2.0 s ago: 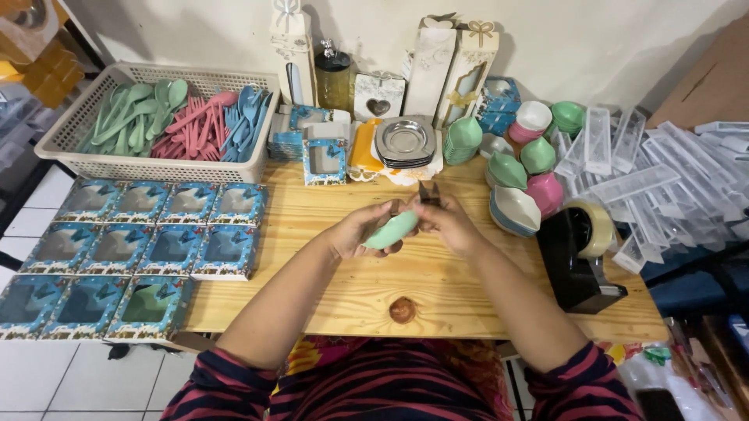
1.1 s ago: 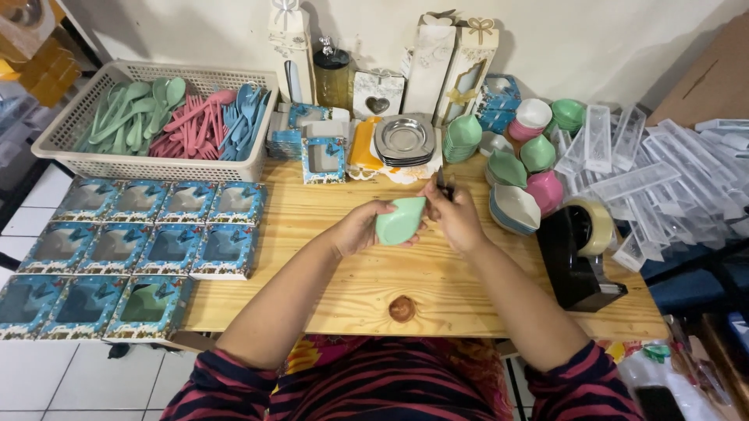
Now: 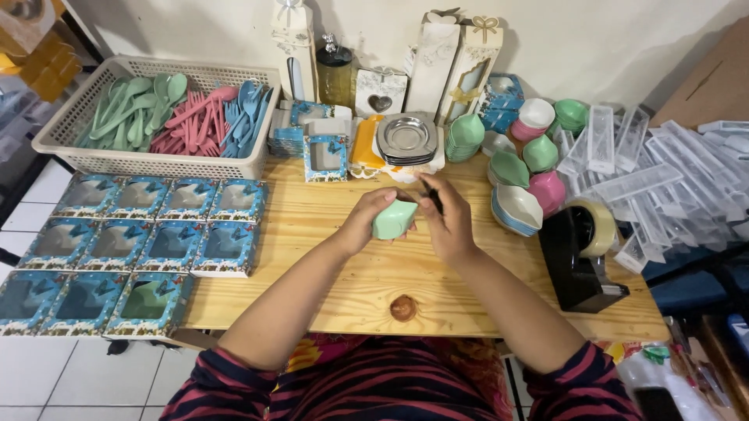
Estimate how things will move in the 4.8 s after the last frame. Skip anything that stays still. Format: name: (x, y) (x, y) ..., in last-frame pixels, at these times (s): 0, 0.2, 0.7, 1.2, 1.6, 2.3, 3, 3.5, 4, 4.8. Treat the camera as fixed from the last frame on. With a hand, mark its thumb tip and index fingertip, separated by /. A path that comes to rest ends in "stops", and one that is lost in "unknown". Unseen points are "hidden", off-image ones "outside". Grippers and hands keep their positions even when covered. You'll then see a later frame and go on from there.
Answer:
green leaf-shaped dish: (394, 220) (396, 220) (398, 216) (399, 218) (399, 218) (400, 219) (399, 218) (398, 218) (396, 214) (390, 192)
black thread snips: (433, 196) (437, 204) (438, 207) (434, 212) (432, 216) (430, 213) (435, 210) (432, 210) (428, 211) (408, 236)
left hand: (398, 196)/(412, 200) (399, 197)/(413, 200) (384, 190)/(407, 193) (386, 191)/(402, 193) (391, 193)/(402, 197) (392, 192)/(400, 199) (394, 195)/(403, 200) (393, 191)/(405, 195) (374, 183)/(393, 173) (375, 177)/(395, 169)
right hand: (424, 199)/(419, 175) (423, 208)/(415, 191) (413, 207)/(414, 201) (422, 212)/(414, 206) (416, 215)/(413, 211) (428, 217)/(419, 205) (410, 210)/(415, 210) (408, 212)/(413, 212) (405, 216)/(413, 217) (399, 222)/(398, 222)

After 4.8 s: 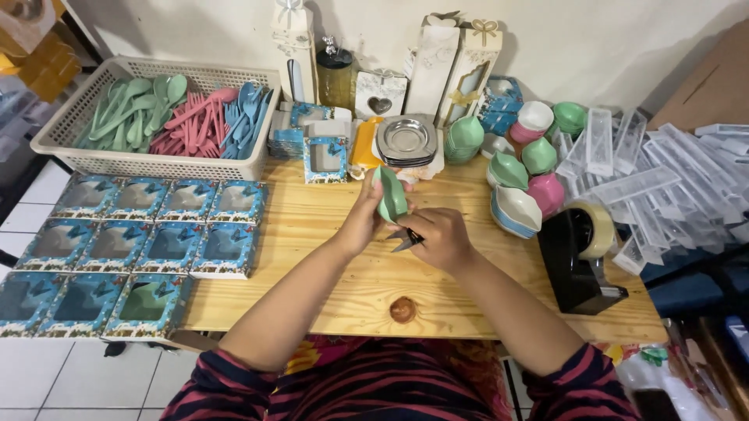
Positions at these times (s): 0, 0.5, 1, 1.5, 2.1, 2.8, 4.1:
green leaf-shaped dish: (390, 194) (389, 197) (403, 207) (399, 210) (403, 210) (363, 186) (463, 181)
black thread snips: (407, 237) (412, 231) (415, 233) (473, 184) (441, 193) (413, 202) (427, 206)
left hand: (374, 179)/(394, 171) (375, 187)/(397, 175) (397, 195)/(409, 194) (406, 208)/(405, 190) (418, 218)/(410, 192) (337, 162)/(378, 161) (366, 181)/(363, 157)
right hand: (398, 224)/(398, 224) (399, 232)/(400, 217) (390, 232)/(406, 242) (449, 173)/(452, 184) (419, 194)/(427, 211) (415, 209)/(412, 190) (463, 168)/(475, 157)

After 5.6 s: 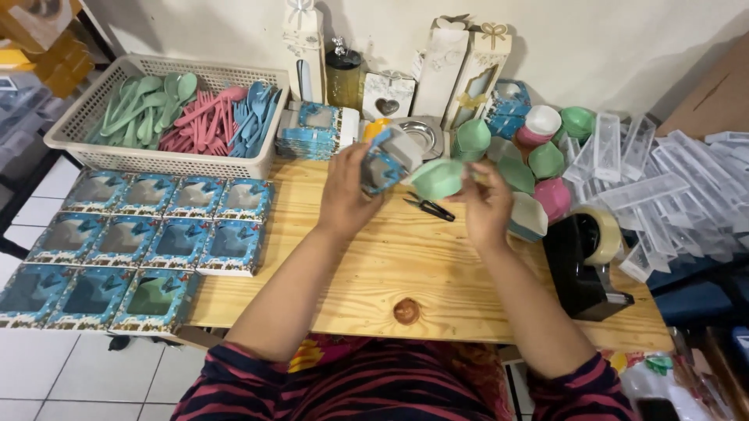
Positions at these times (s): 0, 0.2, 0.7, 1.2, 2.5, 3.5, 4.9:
green leaf-shaped dish: (438, 179) (454, 166) (442, 170) (428, 181) (404, 190) (413, 196) (406, 203)
blue patterned window box: (384, 164) (403, 178) (405, 182) (413, 189) (404, 187) (413, 194) (406, 201)
left hand: (379, 191)/(370, 145) (390, 200)/(394, 155) (399, 201)/(398, 155) (413, 215)/(397, 161) (417, 207)/(377, 155) (391, 189)/(399, 168) (388, 183)/(403, 173)
right hand: (468, 178)/(471, 167) (493, 170)/(497, 155) (481, 173)/(483, 159) (453, 180)/(458, 171) (425, 193)/(456, 166) (437, 189)/(437, 166) (427, 199)/(425, 179)

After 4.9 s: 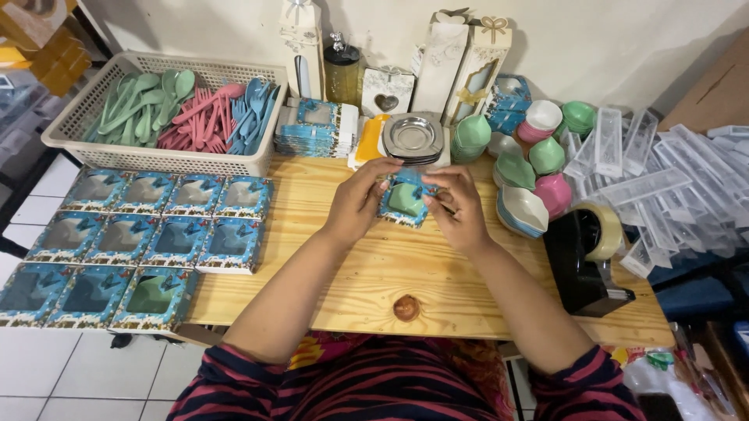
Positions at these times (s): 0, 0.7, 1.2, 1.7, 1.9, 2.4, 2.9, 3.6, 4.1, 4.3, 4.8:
green leaf-shaped dish: (405, 199) (410, 219) (411, 203) (413, 201) (415, 200) (414, 200) (412, 200) (403, 196) stops
blue patterned window box: (405, 198) (410, 220) (411, 202) (414, 200) (415, 199) (415, 198) (413, 199) (407, 193) stops
left hand: (387, 179)/(402, 169) (402, 194)/(420, 191) (428, 229)/(418, 172) (421, 219)/(419, 172) (423, 217)/(417, 173) (424, 216)/(417, 171) (425, 219)/(415, 171) (419, 217)/(403, 164) (413, 213)/(399, 161) stops

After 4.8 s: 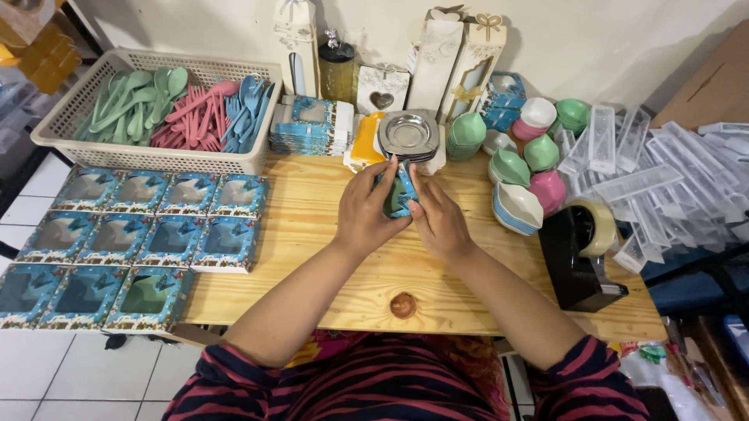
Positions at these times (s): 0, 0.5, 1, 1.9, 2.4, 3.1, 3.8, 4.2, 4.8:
green leaf-shaped dish: (398, 194) (411, 190) (411, 184) (398, 186) (245, 279) (219, 290) (205, 294) stops
blue patterned window box: (399, 192) (411, 189) (411, 184) (396, 185) (245, 279) (219, 290) (206, 293) stops
left hand: (407, 209)/(395, 161) (428, 217)/(426, 171) (422, 213)/(410, 163) (392, 221)/(387, 167) (262, 301)/(222, 282) (242, 317)/(223, 300) (230, 315)/(211, 302) (236, 317)/(198, 299) (105, 333)/(58, 343)
right hand: (412, 202)/(410, 167) (441, 186)/(432, 158) (441, 178)/(435, 152) (397, 220)/(419, 163) (442, 195)/(439, 171) (422, 192)/(417, 180) (414, 191)/(408, 178) stops

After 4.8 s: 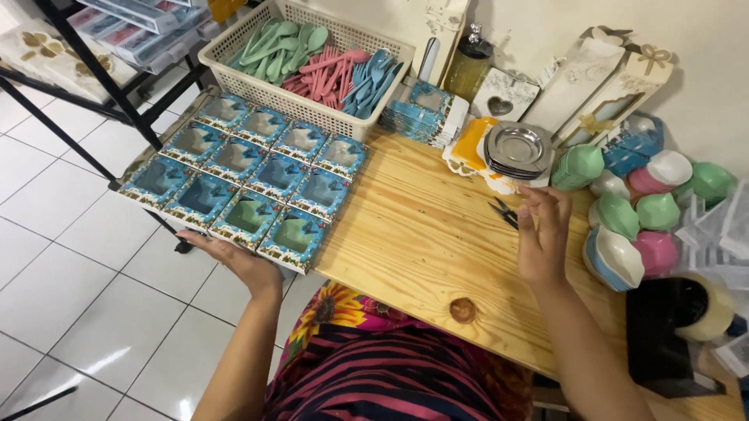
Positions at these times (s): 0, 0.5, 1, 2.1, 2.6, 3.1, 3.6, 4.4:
left hand: (217, 240)/(181, 234) (221, 239)/(187, 231) (223, 237)/(188, 230) (146, 209)/(118, 207) (133, 200)/(107, 198) (155, 183)/(108, 172) (354, 121)/(354, 128) (152, 173)/(121, 153)

